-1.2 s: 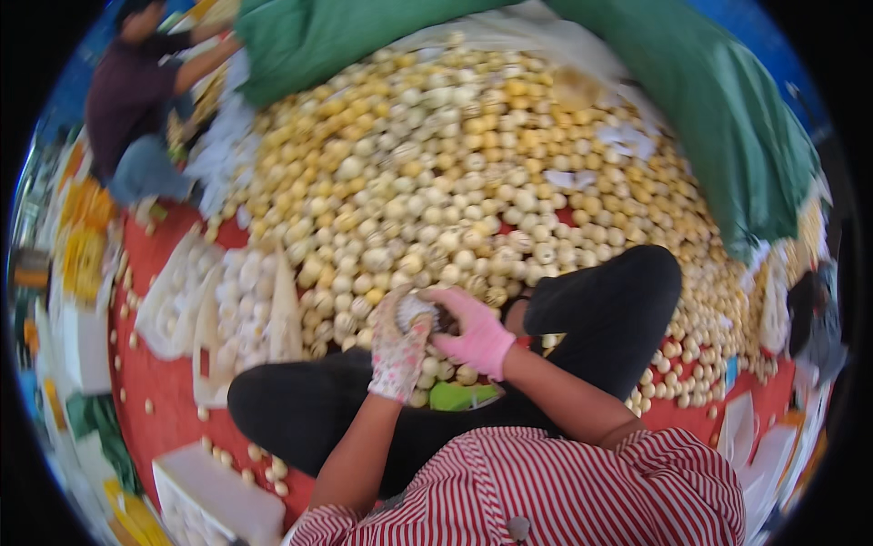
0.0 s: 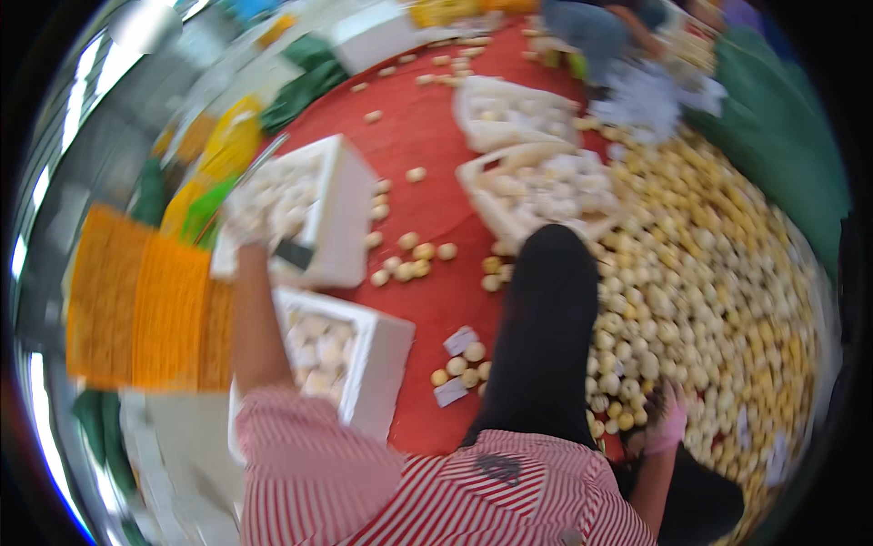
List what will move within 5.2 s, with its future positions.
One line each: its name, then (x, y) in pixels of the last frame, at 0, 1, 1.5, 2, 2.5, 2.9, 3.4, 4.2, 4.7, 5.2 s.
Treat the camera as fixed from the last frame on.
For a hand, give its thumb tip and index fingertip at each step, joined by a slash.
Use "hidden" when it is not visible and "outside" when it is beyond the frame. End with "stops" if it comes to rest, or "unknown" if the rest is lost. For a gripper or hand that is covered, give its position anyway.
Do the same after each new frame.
bunch of yellow and white pepino melons: hidden (774, 366) (774, 366) (774, 366) (770, 364) (769, 370) (766, 373) (730, 354) (739, 375) (739, 375)
white foam net sleeve: hidden (781, 451) (781, 451) (781, 451) (781, 451) (781, 451) (782, 441) (771, 406) stops
left hand: (267, 211)/(246, 198) (707, 252)/(709, 257) (719, 287)/(713, 282) (738, 303)/(732, 291) (735, 307)/(735, 298) (741, 304)/(737, 305) (755, 317)/(751, 322) (717, 321)/(710, 326) (730, 300)/(728, 302) (730, 326)/(724, 323)
right hand: (668, 380)/(665, 375) (787, 429)/(787, 419) (795, 407)/(794, 413) (796, 398)/(791, 417) (799, 417)/(788, 425) (793, 417)/(785, 412) (792, 405)/(786, 404) (738, 349)/(730, 331) (789, 400)/(787, 410) (781, 401)/(772, 404)

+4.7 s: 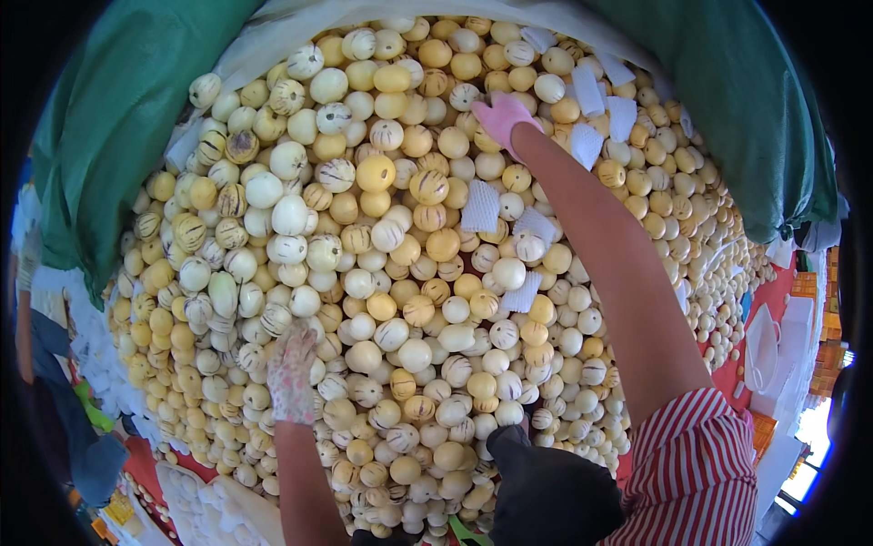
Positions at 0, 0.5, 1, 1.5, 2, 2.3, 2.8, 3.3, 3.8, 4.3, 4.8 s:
bunch of yellow and white pepino melons: (402, 212) (405, 210) (398, 212) (389, 267) (374, 474) (387, 439) stops
bunch of yellow and white pepino melons: hidden hidden hidden hidden (376, 253) (376, 253) (383, 243) (392, 239) (381, 240) (379, 252) (359, 356)
white foam net sleeve: (480, 206) (480, 206) (484, 250) (486, 308) (483, 292) stops
left hand: (288, 341)/(295, 325) (331, 310)/(331, 295) (337, 280)/(343, 275) (311, 304)/(332, 290) (294, 486)/(289, 469) (253, 427)/(257, 415) (296, 294)/(290, 282) (299, 272)/(308, 261) (303, 262)/(317, 250) (309, 261)/(324, 248) (323, 363)/(315, 334)
right hand: (471, 108)/(488, 103) (468, 123)/(470, 132) (450, 130)/(437, 142) (399, 210)/(382, 225) (352, 467)/(319, 429) (466, 122)/(484, 115) (434, 135)/(461, 134) (422, 142)/(415, 145) (402, 157)/(398, 170) (415, 165)/(401, 179) (342, 317)/(328, 304)

